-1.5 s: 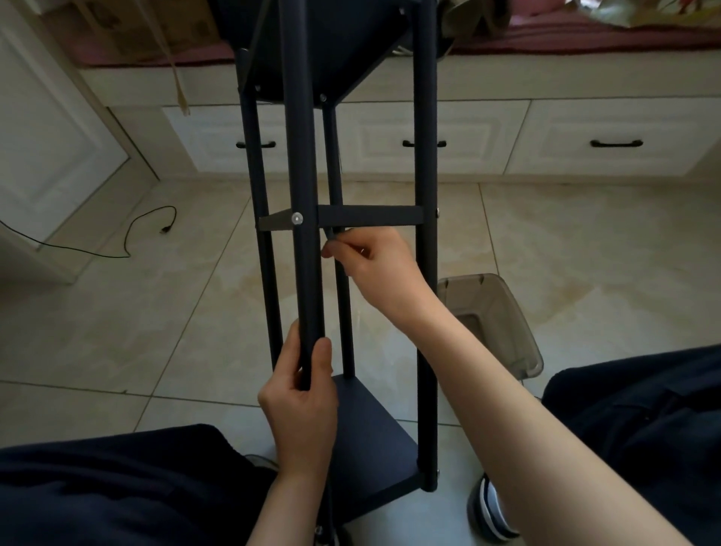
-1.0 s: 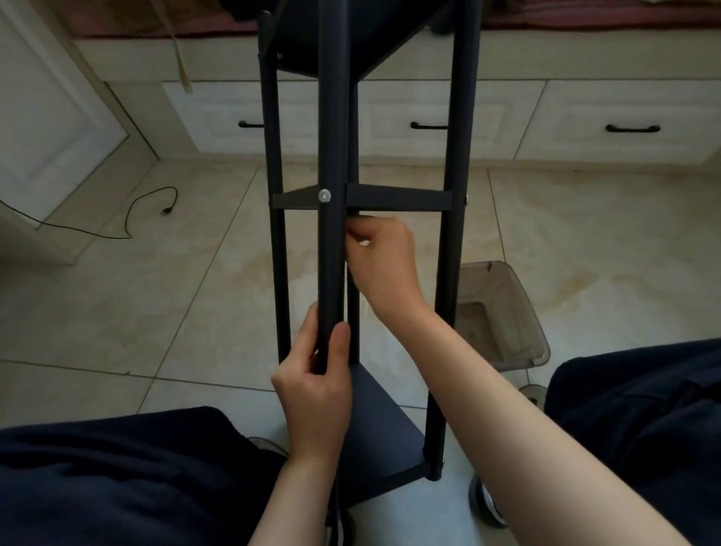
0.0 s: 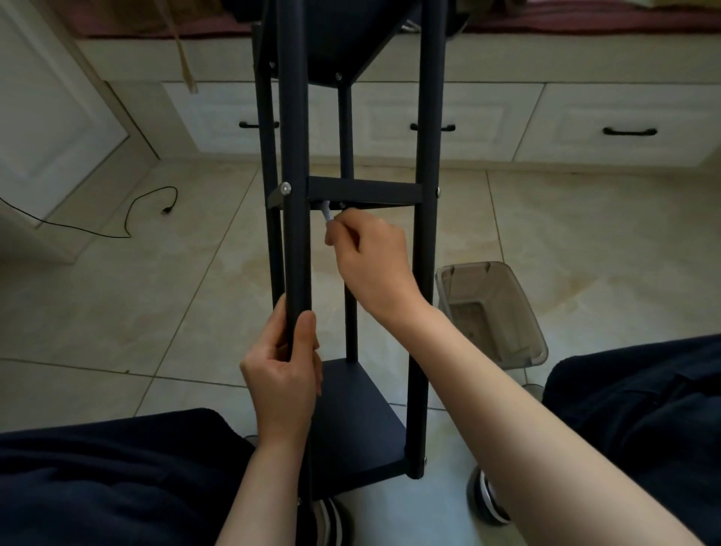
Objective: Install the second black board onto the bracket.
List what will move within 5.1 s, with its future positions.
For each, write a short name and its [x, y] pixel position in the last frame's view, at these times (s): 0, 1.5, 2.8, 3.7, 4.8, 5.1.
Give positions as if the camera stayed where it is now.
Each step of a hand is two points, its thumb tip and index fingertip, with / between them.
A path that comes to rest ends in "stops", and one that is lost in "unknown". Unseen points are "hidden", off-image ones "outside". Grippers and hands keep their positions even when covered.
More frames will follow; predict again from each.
black three-tier shelf: [347, 193] [344, 193] [361, 195] [357, 196] [357, 196] [364, 193]
small silver wrench: [328, 214] [317, 216] [339, 213] hidden [420, 212] [423, 207]
left hand: [304, 314]/[300, 287] [304, 316]/[299, 287] [319, 317]/[316, 302] [313, 318]/[309, 296] [311, 318]/[302, 290] [313, 311]/[312, 301]
right hand: [337, 222]/[325, 240] [317, 229]/[308, 250] [335, 219]/[325, 234] [321, 218]/[313, 223] [409, 230]/[399, 236] [410, 228]/[402, 236]

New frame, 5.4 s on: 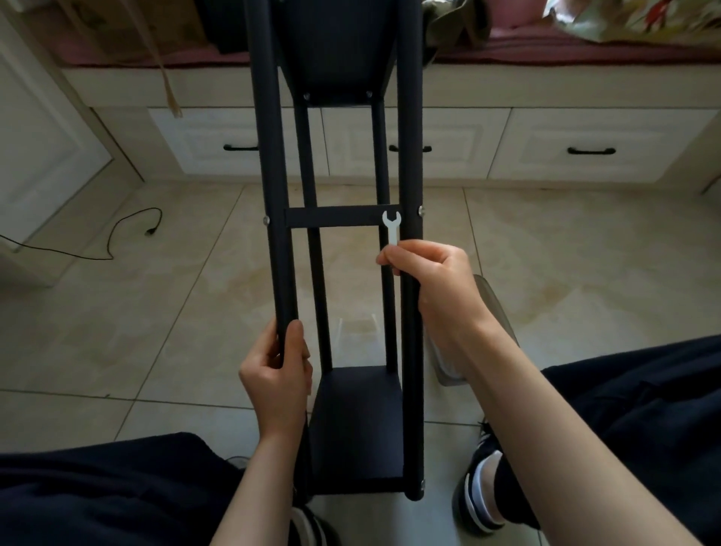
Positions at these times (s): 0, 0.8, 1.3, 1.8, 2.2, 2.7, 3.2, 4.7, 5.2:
black three-tier shelf: [344, 217] [358, 225] [359, 224] [362, 223] [346, 223] [334, 223] [329, 223] [332, 218] [326, 216]
small silver wrench: [392, 231] [357, 252] [352, 253] [347, 251] [334, 265] [364, 259] [349, 252] hidden [325, 240]
left hand: [293, 323]/[302, 328] [285, 326]/[300, 333] [292, 340]/[268, 305] [385, 381]/[383, 369] [365, 386]/[370, 375] [349, 384]/[355, 375] [340, 384]/[336, 367] [308, 370]/[316, 374] [303, 365]/[313, 369]
right hand: [383, 251]/[375, 261] [350, 270]/[344, 274] [350, 271]/[347, 277] [344, 270]/[342, 275] [330, 287]/[324, 299] [359, 273]/[348, 285] [350, 258]/[340, 273] [308, 240]/[298, 241] [324, 257]/[317, 271]

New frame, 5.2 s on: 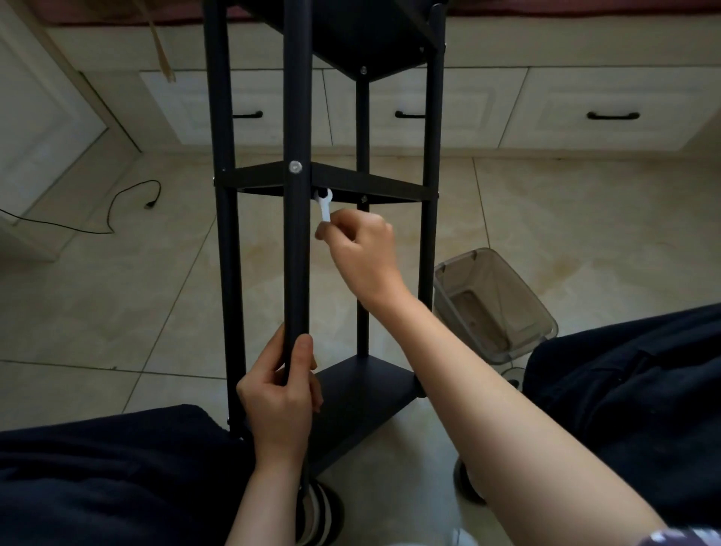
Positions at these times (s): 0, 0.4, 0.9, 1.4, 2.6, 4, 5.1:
black three-tier shelf: [327, 181] [321, 181] [320, 181] [323, 182] [312, 183] [340, 181] [347, 183]
small silver wrench: [326, 208] [322, 207] [306, 197] hidden [312, 206] hidden hidden
left hand: [304, 338]/[314, 342] [300, 334]/[312, 348] [297, 338]/[306, 337] [301, 338]/[313, 343] [296, 336]/[309, 344] [319, 341]/[322, 343] [323, 343]/[328, 342]
right hand: [325, 226]/[318, 241] [328, 221]/[320, 237] [312, 203]/[310, 226] [302, 203]/[294, 214] [320, 214]/[309, 227] [320, 198]/[307, 206] [473, 291]/[460, 298]

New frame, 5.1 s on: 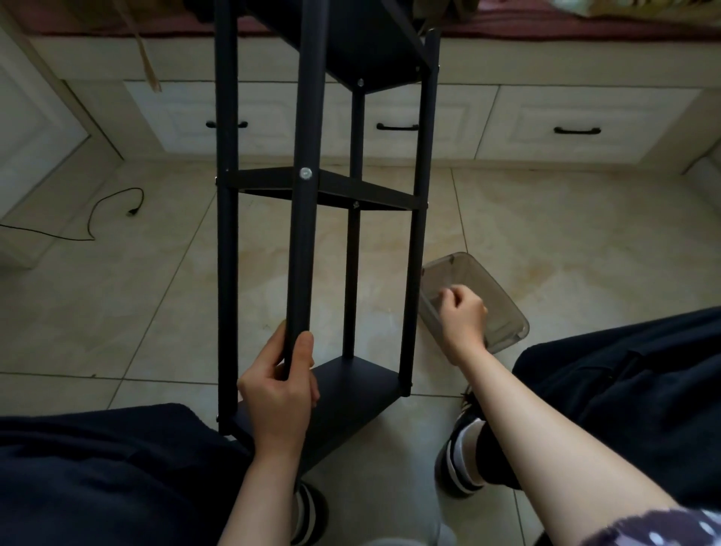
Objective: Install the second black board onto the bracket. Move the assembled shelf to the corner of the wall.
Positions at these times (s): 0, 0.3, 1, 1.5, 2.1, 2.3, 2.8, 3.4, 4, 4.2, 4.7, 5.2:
black three-tier shelf: [327, 188] [322, 190] [317, 191] [320, 195] [340, 197] [335, 193] [331, 193] [329, 172] [305, 194] [304, 188] [306, 148] [306, 112]
small silver wrench: hidden [464, 315] [460, 340] stops
left hand: [304, 338]/[309, 338] [301, 340]/[306, 340] [299, 342]/[304, 344] [297, 352]/[299, 353] [315, 340]/[301, 339] [304, 304]/[294, 305] [255, 173]/[240, 151] [241, 207]/[223, 171] [170, 126]/[172, 110] [170, 113]/[171, 99] [176, 35]/[183, 52] [205, 30]/[216, 52]
right hand: [448, 292]/[436, 298] [475, 317]/[465, 322] [416, 169]/[421, 189] [409, 188]/[415, 194] [434, 188]/[436, 190] [433, 186]/[435, 186] [421, 186]/[428, 184] [422, 171]/[434, 173] [420, 116]/[426, 112] [426, 89]/[429, 68] [396, 61]/[404, 36] [375, 49]/[377, 48]

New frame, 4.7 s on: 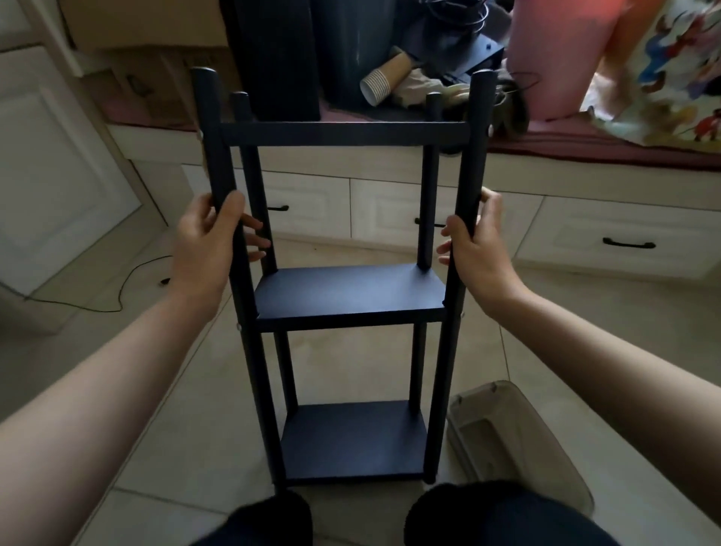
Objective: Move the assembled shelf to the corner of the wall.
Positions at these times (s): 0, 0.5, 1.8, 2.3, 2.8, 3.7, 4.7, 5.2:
black three-tier shelf: [350, 296] [353, 244] hidden hidden hidden hidden outside outside
left hand: [235, 190]/[240, 201] [265, 162]/[272, 179] unknown
right hand: [455, 215]/[465, 191] [428, 183]/[430, 181] unknown

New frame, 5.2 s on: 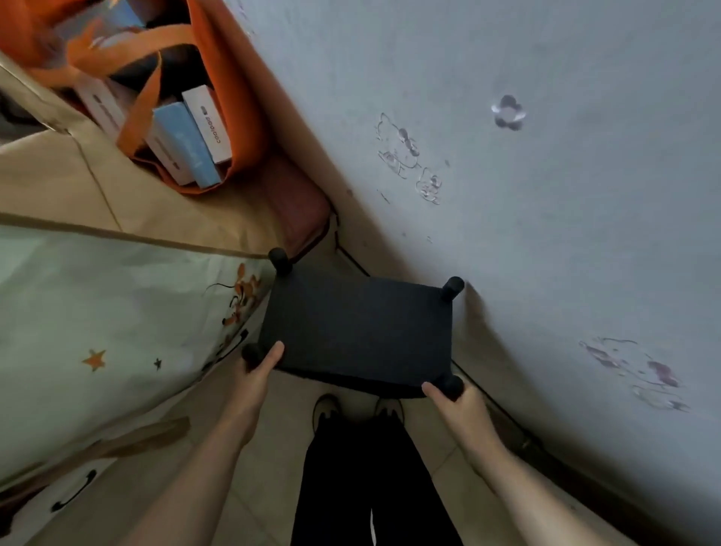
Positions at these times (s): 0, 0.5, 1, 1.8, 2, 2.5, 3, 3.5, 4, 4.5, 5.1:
black three-tier shelf: [358, 332] [362, 334] [353, 352] [358, 319] [364, 312] [362, 307] [356, 286] [357, 290] [356, 287] [360, 288] [373, 286]
left hand: [279, 339]/[271, 341] [293, 339]/[289, 338] [288, 359]/[283, 359] [309, 308]/[309, 307] [321, 308]/[325, 308] [348, 322]/[340, 312] [342, 302]/[336, 292] [342, 305]/[338, 296] [336, 302]/[333, 294] [336, 302]/[335, 291] [351, 302]/[350, 292]
right hand: [425, 387]/[432, 387] [421, 403]/[423, 388] [374, 320]/[378, 294] [373, 283]/[380, 270] [383, 278]/[390, 266] [383, 273]/[395, 267] [377, 258]/[393, 256] [388, 269]/[397, 262] [419, 298]/[425, 279] [425, 306]/[427, 313] [447, 314]/[439, 312]

